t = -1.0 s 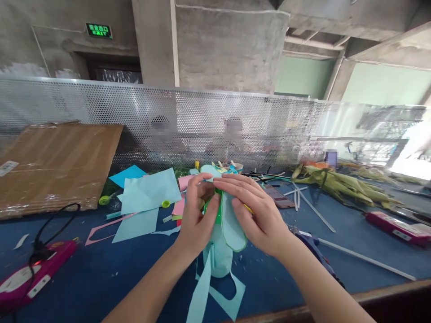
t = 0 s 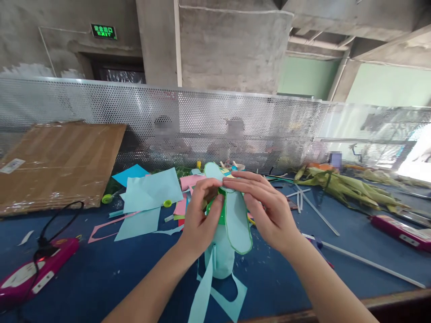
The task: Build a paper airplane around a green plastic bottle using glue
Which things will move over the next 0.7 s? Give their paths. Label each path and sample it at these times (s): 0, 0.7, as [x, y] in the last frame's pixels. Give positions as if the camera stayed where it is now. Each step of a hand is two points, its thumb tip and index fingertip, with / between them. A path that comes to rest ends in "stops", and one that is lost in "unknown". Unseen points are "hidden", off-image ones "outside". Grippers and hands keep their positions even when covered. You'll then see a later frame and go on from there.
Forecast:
left hand: [219, 194]/[224, 186] [221, 195]/[215, 176]

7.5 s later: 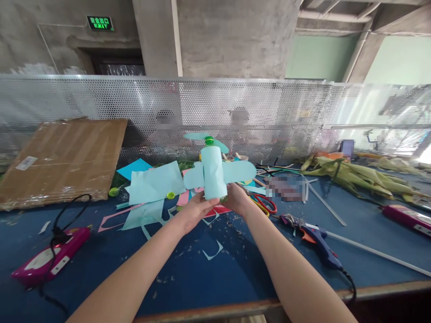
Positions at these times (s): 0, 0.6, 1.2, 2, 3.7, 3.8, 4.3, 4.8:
green bottle airplane wrapped in light blue paper: [213, 172] [199, 174] [176, 167] [191, 167] [157, 184] [157, 184] [159, 190] [160, 191]
left hand: [219, 199]/[217, 191] [211, 190]/[210, 187] [175, 178]/[174, 181] [179, 179]/[186, 181] [141, 183]/[130, 184] [139, 183]/[127, 185] [145, 185]/[138, 185] [159, 194]/[139, 182]

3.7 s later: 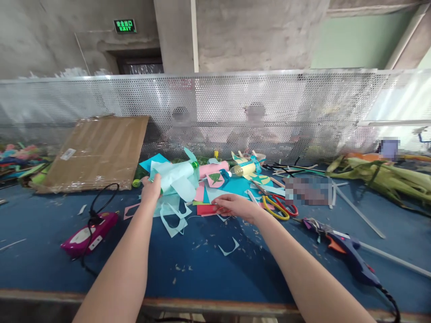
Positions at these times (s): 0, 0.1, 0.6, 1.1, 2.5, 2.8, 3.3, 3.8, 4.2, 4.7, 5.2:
green bottle airplane wrapped in light blue paper: [175, 177] [175, 177] [178, 182] [178, 183] [180, 190] stops
left hand: [160, 175]/[150, 176] [158, 175]/[148, 176] [163, 177]/[157, 176] [176, 187]/[158, 174] [178, 167]/[175, 163] [242, 210]/[239, 209] [239, 210]/[234, 204] [228, 204]/[223, 208] [208, 200]/[211, 205] [209, 196]/[210, 202] [203, 198]/[206, 197]
right hand: [213, 201]/[212, 204] [213, 201]/[212, 205] [213, 202]/[212, 206] [213, 202]/[213, 205] [254, 184]/[249, 182] [248, 190]/[244, 186] [268, 187]/[273, 182] [250, 184]/[248, 182] [221, 201]/[222, 196] [222, 198]/[221, 199] [226, 197]/[224, 198]

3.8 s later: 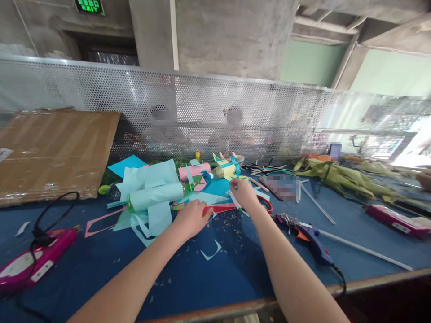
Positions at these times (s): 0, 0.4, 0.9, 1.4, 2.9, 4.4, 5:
pink paper bottle airplane: [194, 171] [194, 171] [194, 171] [194, 171] [194, 171] [196, 170] [198, 149]
left hand: [211, 208]/[206, 212] [191, 205]/[194, 210] [192, 201]/[192, 207] [185, 203]/[188, 202] [185, 207]/[178, 209] [190, 172]/[189, 168] [193, 158]/[192, 151]
right hand: [232, 187]/[230, 185] [204, 205]/[204, 199] [204, 202]/[204, 203] [209, 201]/[207, 202] [206, 209]/[207, 207] [205, 210]/[204, 204] [204, 215]/[202, 205]

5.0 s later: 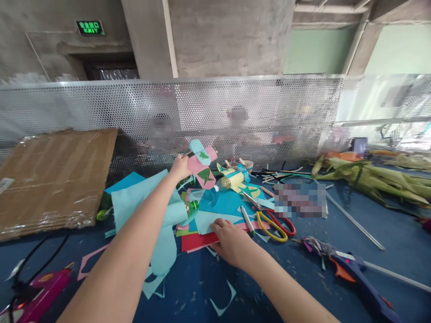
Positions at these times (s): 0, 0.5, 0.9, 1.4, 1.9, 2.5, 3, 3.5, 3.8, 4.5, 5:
pink paper bottle airplane: [201, 161] [204, 164] [203, 166] [206, 172] [203, 191] stops
bright turquoise paper sheet: [224, 204] [224, 204] [224, 204] [224, 204] [224, 204] [221, 204] [219, 191] [222, 185] [238, 175] [211, 292] [230, 286]
left hand: [196, 171]/[194, 163] [198, 176]/[195, 159] [196, 175]/[191, 158] [197, 178]/[194, 162] [210, 209]/[206, 212] [222, 243]/[210, 231] [221, 247]/[210, 232] stops
right hand: [213, 243]/[210, 228] [212, 242]/[209, 224] [214, 242]/[212, 228] [210, 232]/[216, 215] [217, 220]/[222, 215] [219, 218]/[223, 215] [231, 198]/[229, 199] [241, 187]/[238, 189] [267, 174]/[260, 173] outside outside

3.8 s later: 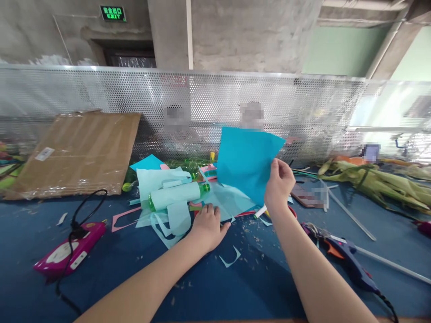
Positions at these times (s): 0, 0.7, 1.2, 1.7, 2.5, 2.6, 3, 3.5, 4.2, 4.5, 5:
bright turquoise paper sheet: [248, 162] [218, 250] [234, 248] [242, 242] [243, 238] stops
right hand: [276, 161]/[270, 161] [272, 285]/[261, 282] outside/[246, 300] [286, 296]/[278, 294] [292, 260]/[292, 251] [289, 258]/[294, 251] [283, 257]/[295, 261] [286, 258]/[293, 265] [287, 259]/[286, 262] stops

